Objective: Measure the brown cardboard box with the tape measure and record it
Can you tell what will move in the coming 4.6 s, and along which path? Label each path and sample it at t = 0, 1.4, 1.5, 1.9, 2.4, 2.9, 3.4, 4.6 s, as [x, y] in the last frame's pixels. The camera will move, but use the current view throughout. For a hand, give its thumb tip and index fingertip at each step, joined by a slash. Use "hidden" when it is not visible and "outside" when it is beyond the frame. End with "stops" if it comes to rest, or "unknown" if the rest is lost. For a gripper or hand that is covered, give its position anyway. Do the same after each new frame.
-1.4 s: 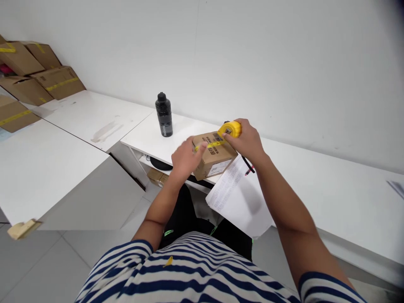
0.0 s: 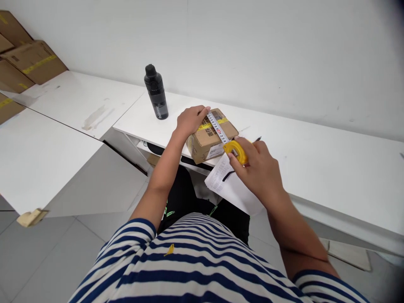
small brown cardboard box with white label: [210, 136] [187, 138] [189, 133] [186, 139] [191, 138] [192, 138] [190, 139] [192, 134]
yellow tape measure: [235, 151] [205, 114] [201, 109] [177, 121] [172, 117] [177, 118] [176, 118] [193, 113]
left hand: [211, 106]/[207, 118] [175, 110]/[173, 124] [174, 108]/[174, 122] [159, 120]/[167, 122] [174, 131]/[165, 119] [175, 132]/[170, 122] [173, 132]/[170, 120] [178, 128]/[173, 118]
right hand: [230, 155]/[232, 137] [202, 116]/[213, 95] [200, 114]/[211, 91] [175, 126]/[172, 111] [170, 125]/[166, 111] [177, 126]/[170, 114] [177, 125]/[170, 113] [192, 122]/[187, 105]

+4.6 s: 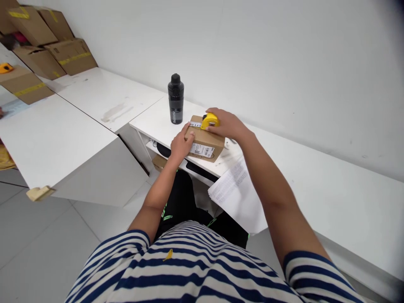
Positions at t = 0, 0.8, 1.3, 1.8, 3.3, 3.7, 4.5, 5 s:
small brown cardboard box with white label: [205, 141] [204, 132] stops
yellow tape measure: [210, 121] [224, 150] [240, 198] [214, 182] [180, 190] [184, 192] [225, 170] [241, 156]
red and black pen: [260, 163] [260, 163] [260, 163] [260, 163] [281, 166] stops
printed white paper sheets: [237, 195] [237, 195] [237, 195] [237, 195] [237, 195] [237, 195] [260, 188] [247, 188]
left hand: [193, 132]/[190, 122] [188, 130]/[179, 124] [235, 195]/[240, 183] [211, 165]/[218, 174] [181, 179]/[181, 182] [187, 181]/[186, 183] [237, 170]/[230, 173] [247, 158]/[242, 158]
right hand: [208, 129]/[205, 113] [216, 156]/[226, 140] [251, 195]/[240, 186] [271, 164]/[267, 155] [267, 158]/[272, 167] stops

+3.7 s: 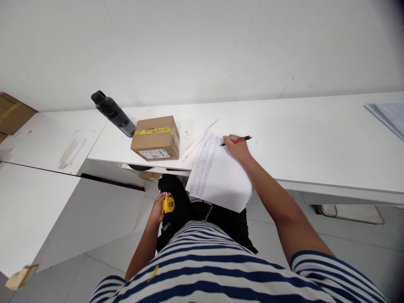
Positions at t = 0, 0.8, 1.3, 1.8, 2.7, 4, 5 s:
yellow tape measure: [168, 204] [186, 172] [203, 145] [204, 145] [195, 169] [179, 131] [178, 131]
red and black pen: [237, 140] [237, 141] [237, 139] [239, 140] [203, 143] stops
printed white paper sheets: [219, 173] [220, 176] [219, 173] [215, 181] stops
left hand: [167, 191]/[167, 195] [194, 167]/[193, 171] [207, 145]/[205, 146] [208, 144]/[205, 146] [185, 155]/[191, 149] [130, 147]/[138, 140] [131, 145]/[139, 138]
right hand: [224, 138]/[231, 145] [225, 138]/[230, 145] [226, 137]/[232, 144] [228, 137]/[234, 144] [200, 168]/[194, 150] [180, 137]/[180, 117] [181, 139]/[179, 120]

